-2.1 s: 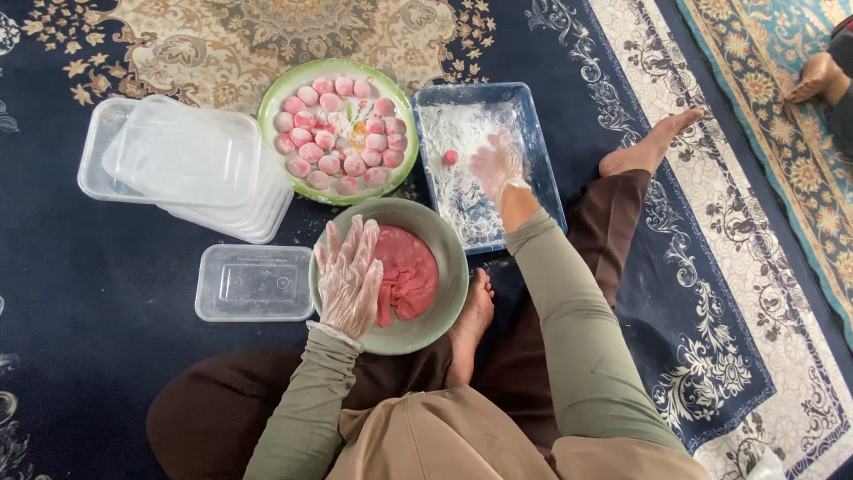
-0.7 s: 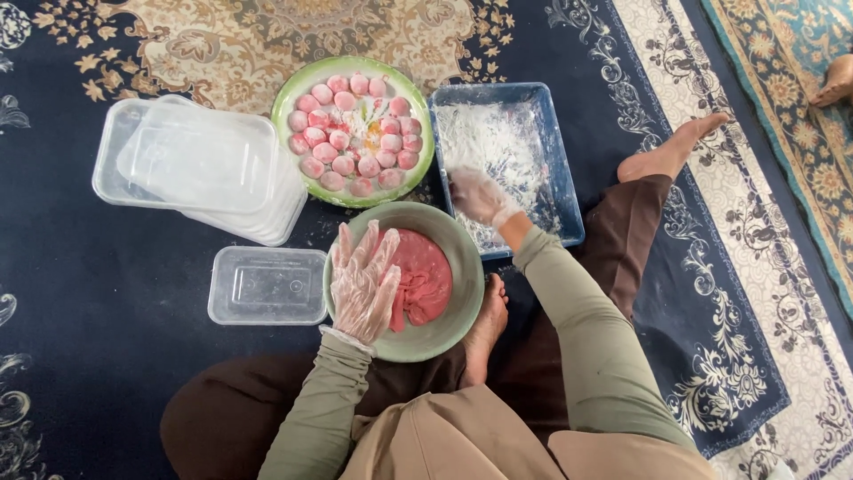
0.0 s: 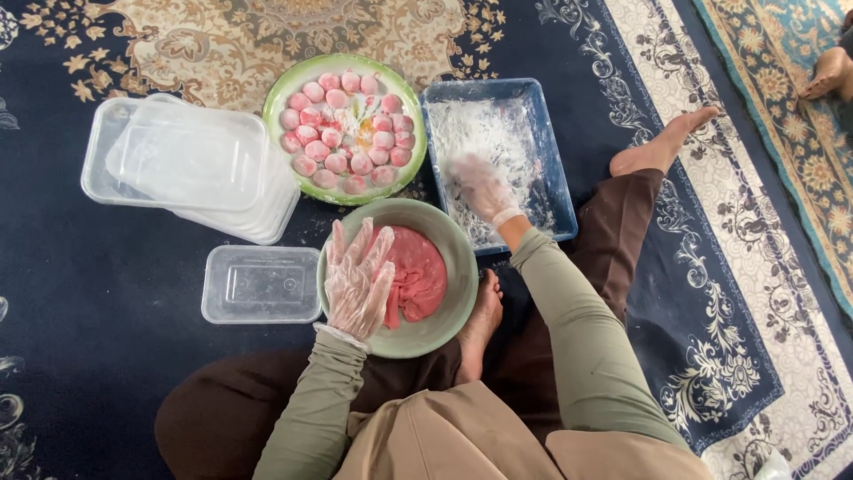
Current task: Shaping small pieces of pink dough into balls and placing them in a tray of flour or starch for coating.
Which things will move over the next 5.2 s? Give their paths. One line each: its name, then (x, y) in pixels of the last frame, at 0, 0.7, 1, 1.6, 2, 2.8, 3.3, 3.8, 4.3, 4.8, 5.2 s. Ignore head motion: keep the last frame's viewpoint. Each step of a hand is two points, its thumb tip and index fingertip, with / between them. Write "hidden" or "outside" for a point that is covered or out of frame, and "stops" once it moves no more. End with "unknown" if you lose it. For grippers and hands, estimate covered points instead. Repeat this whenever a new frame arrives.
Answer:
small pink dough ball: hidden (479, 195) hidden hidden hidden (331, 137) stops
stretchy piece of pink dough: hidden hidden hidden hidden hidden hidden hidden (393, 272) (402, 262) (380, 276) (352, 266)
left hand: (384, 269)/(387, 234) (382, 270)/(385, 235) (384, 271)/(392, 242) (380, 271)/(387, 240) (377, 281)/(385, 266) (345, 270)/(326, 249) (396, 281)/(396, 254) (382, 275)/(384, 247) (394, 280)/(389, 247) (399, 281)/(388, 263) (361, 265)/(353, 245)
right hand: (462, 182)/(456, 161) (468, 174)/(474, 174) (460, 160)/(472, 163) (352, 116)/(358, 103) (353, 124)/(360, 118) (387, 310)/(400, 292) (370, 308)/(382, 297) (389, 281)/(389, 279) (403, 275)/(391, 237) (391, 282)/(384, 271) (403, 284)/(404, 287)

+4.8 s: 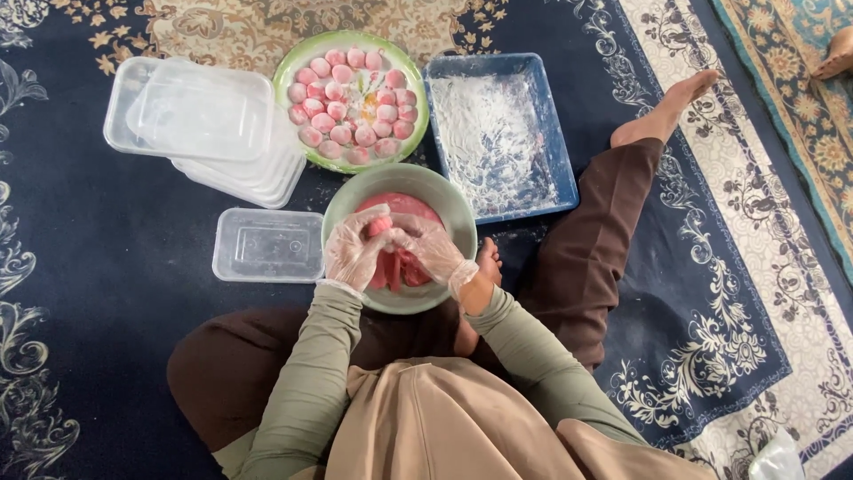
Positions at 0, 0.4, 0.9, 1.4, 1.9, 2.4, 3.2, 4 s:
stretchy piece of pink dough: (380, 227) (353, 214) (393, 232) (389, 226) (394, 229) (400, 221) (395, 220) (379, 221)
left hand: (397, 231)/(387, 213) (362, 213)/(354, 195) (394, 226)/(393, 212) (398, 230)/(387, 202) (386, 225)/(374, 191) (380, 222)/(380, 197) (365, 221)/(343, 185) (367, 219)/(346, 188)
right hand: (390, 232)/(384, 223) (404, 244)/(405, 247) (387, 227)/(391, 222) (402, 235)/(398, 208) (401, 224)/(406, 212) (429, 208)/(424, 203) (426, 211)/(435, 201) (405, 247)/(419, 226)

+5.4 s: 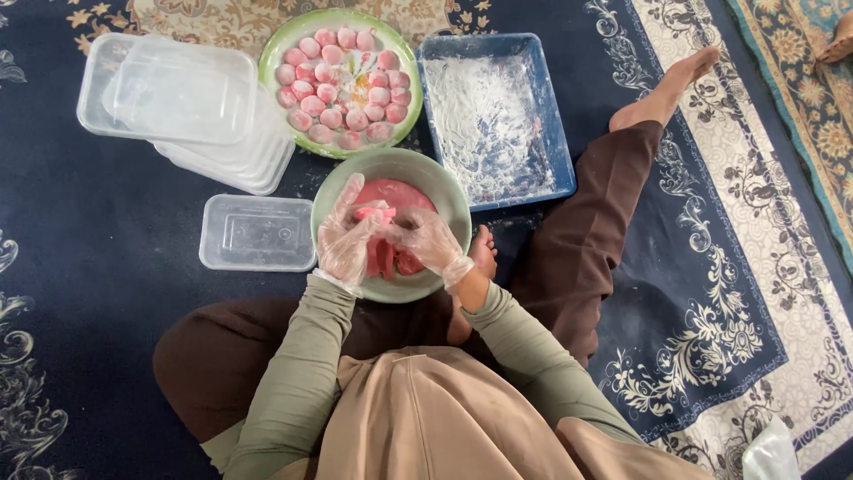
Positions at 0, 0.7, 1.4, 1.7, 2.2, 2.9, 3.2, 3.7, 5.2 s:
stretchy piece of pink dough: (376, 215) (388, 220) (394, 206) (376, 209) (388, 213) (371, 213) (384, 219) (394, 206) (363, 216)
left hand: (381, 214)/(356, 178) (390, 222)/(364, 176) (363, 210)/(351, 182) (378, 214)/(358, 180) (382, 217)/(346, 183) (375, 213)/(347, 179) (384, 222)/(354, 184) (357, 216)/(352, 187) (378, 214)/(342, 184)
right hand: (385, 227)/(387, 218) (379, 227)/(388, 200) (408, 206)/(417, 198) (380, 244)/(368, 224) (397, 211)/(410, 205) (393, 227)/(385, 214) (393, 209)/(400, 203) (429, 185)/(434, 187) (386, 230)/(378, 209)

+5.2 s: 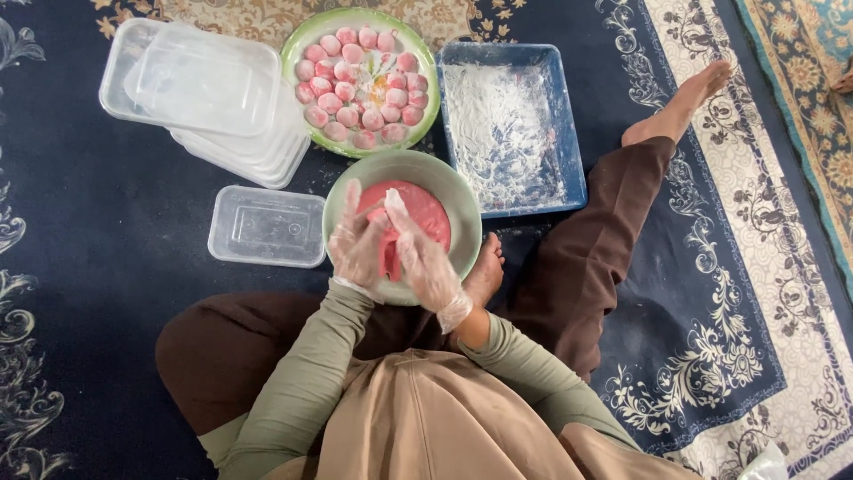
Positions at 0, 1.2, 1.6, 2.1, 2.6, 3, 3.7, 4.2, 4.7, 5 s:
stretchy piece of pink dough: (378, 216) (387, 212) (396, 219) (380, 217) (404, 230) (395, 228) (397, 222) (414, 229) (391, 210) (410, 215)
left hand: (394, 215)/(359, 183) (382, 212)/(358, 176) (382, 209)/(358, 181) (388, 212)/(359, 180) (412, 232)/(378, 179) (388, 214)/(364, 184) (399, 207)/(371, 171) (403, 224)/(389, 186) (381, 210)/(356, 175) (388, 217)/(367, 182)
right hand: (401, 232)/(393, 210) (423, 233)/(423, 210) (416, 210)/(426, 209) (405, 222)/(393, 213) (393, 226)/(416, 179) (396, 228)/(405, 219) (424, 228)/(414, 203) (412, 203)/(421, 206) (409, 217)/(412, 200) (419, 216)/(428, 203)

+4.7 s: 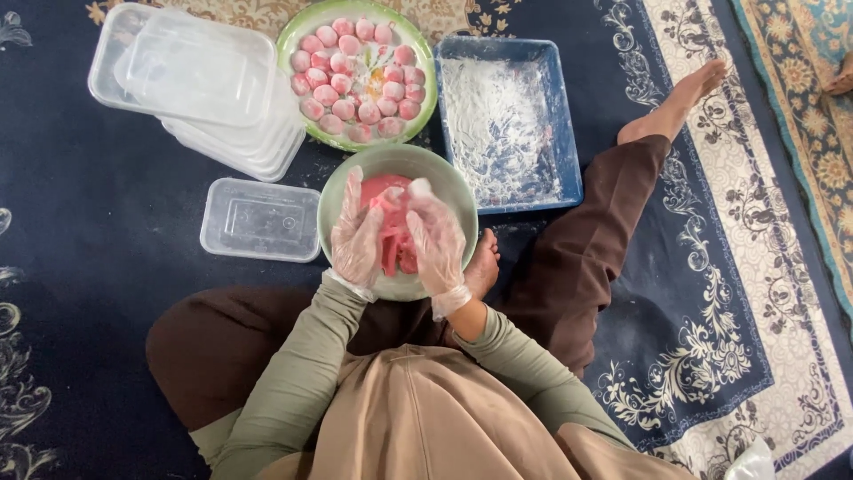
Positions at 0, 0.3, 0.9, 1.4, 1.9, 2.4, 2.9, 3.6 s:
stretchy piece of pink dough: (388, 207) (406, 212) (394, 214) (395, 214) (400, 220) (413, 219) (400, 221) (398, 221)
left hand: (378, 206)/(353, 171) (385, 213)/(364, 178) (369, 204)/(375, 200) (407, 227)/(404, 200) (414, 221)/(411, 214) (408, 214)/(403, 200) (396, 217)/(398, 220) (417, 229)/(399, 199)
right hand: (407, 214)/(410, 197) (416, 213)/(425, 200) (413, 208)/(418, 208) (419, 211)/(415, 207) (389, 221)/(399, 212) (425, 198)/(428, 209) (387, 224)/(399, 210) (447, 235)/(442, 232)

